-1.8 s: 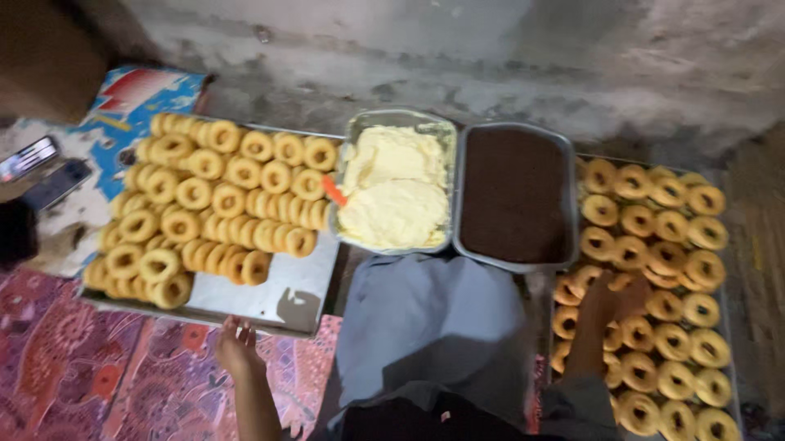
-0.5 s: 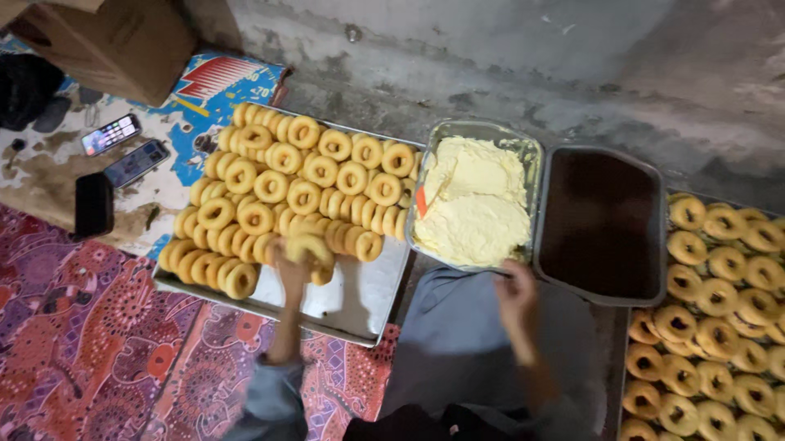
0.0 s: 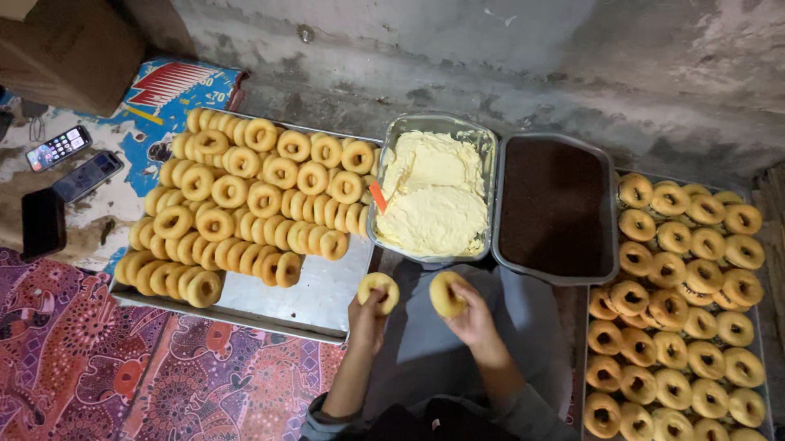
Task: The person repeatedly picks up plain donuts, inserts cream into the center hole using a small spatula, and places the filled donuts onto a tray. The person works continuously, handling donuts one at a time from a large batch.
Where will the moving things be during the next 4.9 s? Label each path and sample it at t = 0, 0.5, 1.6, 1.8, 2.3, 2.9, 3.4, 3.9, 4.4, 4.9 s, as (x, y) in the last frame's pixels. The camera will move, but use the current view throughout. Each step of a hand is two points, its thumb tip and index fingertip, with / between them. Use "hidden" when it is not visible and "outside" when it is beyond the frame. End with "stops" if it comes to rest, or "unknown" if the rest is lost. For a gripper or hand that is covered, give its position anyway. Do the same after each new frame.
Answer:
golden ring donut: (378, 293) (406, 301) (384, 264) (385, 266) (419, 267) (546, 239) (552, 234) (731, 319) (700, 320) hidden
golden ring donut: (449, 294) (455, 286) (408, 229) (400, 238) (463, 245) (577, 239) (556, 223) (732, 311) (702, 313) (705, 311)
golden ring donut: (288, 268) (288, 268) (288, 268) (288, 268) (288, 268) (288, 268) (288, 268) (288, 268) (277, 272) (395, 276)
golden ring donut: (272, 266) (272, 266) (272, 266) (272, 266) (272, 266) (272, 266) (272, 266) (272, 266) (272, 266) (381, 280)
left hand: (380, 287)/(383, 280) (388, 285)/(405, 282) (361, 261)/(384, 251) (366, 257)/(385, 248) (398, 260)/(417, 253) (537, 236)/(531, 226) (527, 231)/(540, 225) (465, 253)/(463, 238) (289, 279)/(255, 281) (375, 284)/(363, 275)
right hand: (457, 285)/(444, 275) (452, 281)/(453, 270) (407, 252)/(402, 241) (404, 256)/(400, 242) (454, 267)/(453, 251) (585, 246)/(584, 235) (574, 235)/(587, 219) (738, 313)/(731, 306) (710, 320)/(734, 324) (465, 301)/(475, 269)

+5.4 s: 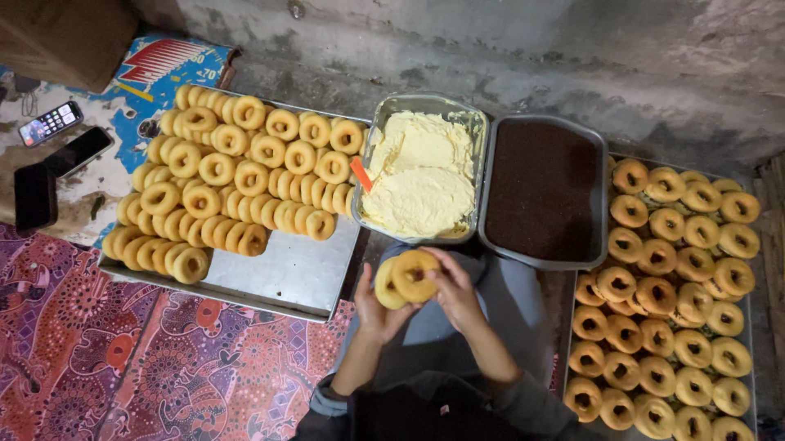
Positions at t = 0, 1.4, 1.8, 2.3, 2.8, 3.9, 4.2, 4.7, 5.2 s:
golden ring donut: (416, 274) (391, 228) (391, 243) (424, 202) (438, 233) (559, 204) (648, 245) (744, 316) (743, 307)
golden ring donut: (391, 284) (374, 252) (372, 249) (380, 249) (417, 241) (542, 217) (631, 256) hidden hidden
left hand: (366, 265)/(405, 259) (355, 249)/(375, 238) (356, 249)/(375, 238) (361, 250)/(376, 238) (405, 240)/(419, 229) (524, 215)/(538, 209) (554, 223)/(543, 196) (302, 266)/(289, 259) (320, 221)/(293, 211)
right hand: (424, 275)/(421, 253) (391, 245)/(386, 231) (391, 260)/(385, 246) (412, 221)/(409, 209) (441, 251)/(441, 234) (566, 209)/(591, 192) (658, 256)/(649, 246) (759, 317)/(755, 315) (702, 277)/(727, 276)

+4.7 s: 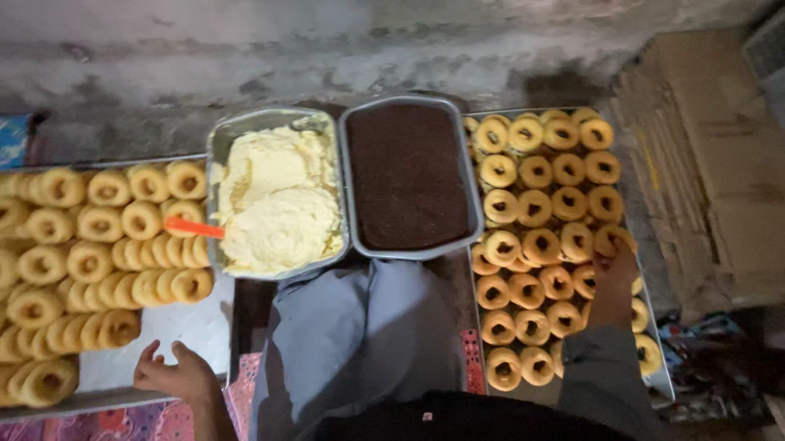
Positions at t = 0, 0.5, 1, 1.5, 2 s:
golden ring donut: (613, 241) (597, 243) (583, 253) stops
golden ring donut: (191, 284) (190, 288) (249, 312) (267, 315) (244, 291)
golden ring donut: (169, 285) (167, 289) (235, 317) (250, 320) (252, 296)
left hand: (179, 344)/(159, 343) (194, 282)/(158, 284) (232, 309)/(223, 312) (229, 314)/(255, 300) (230, 295)/(252, 280)
right hand: (629, 235)/(628, 233) (569, 218)/(588, 211) (289, 328)/(268, 318) (274, 334)/(270, 316) (256, 302)/(244, 292)

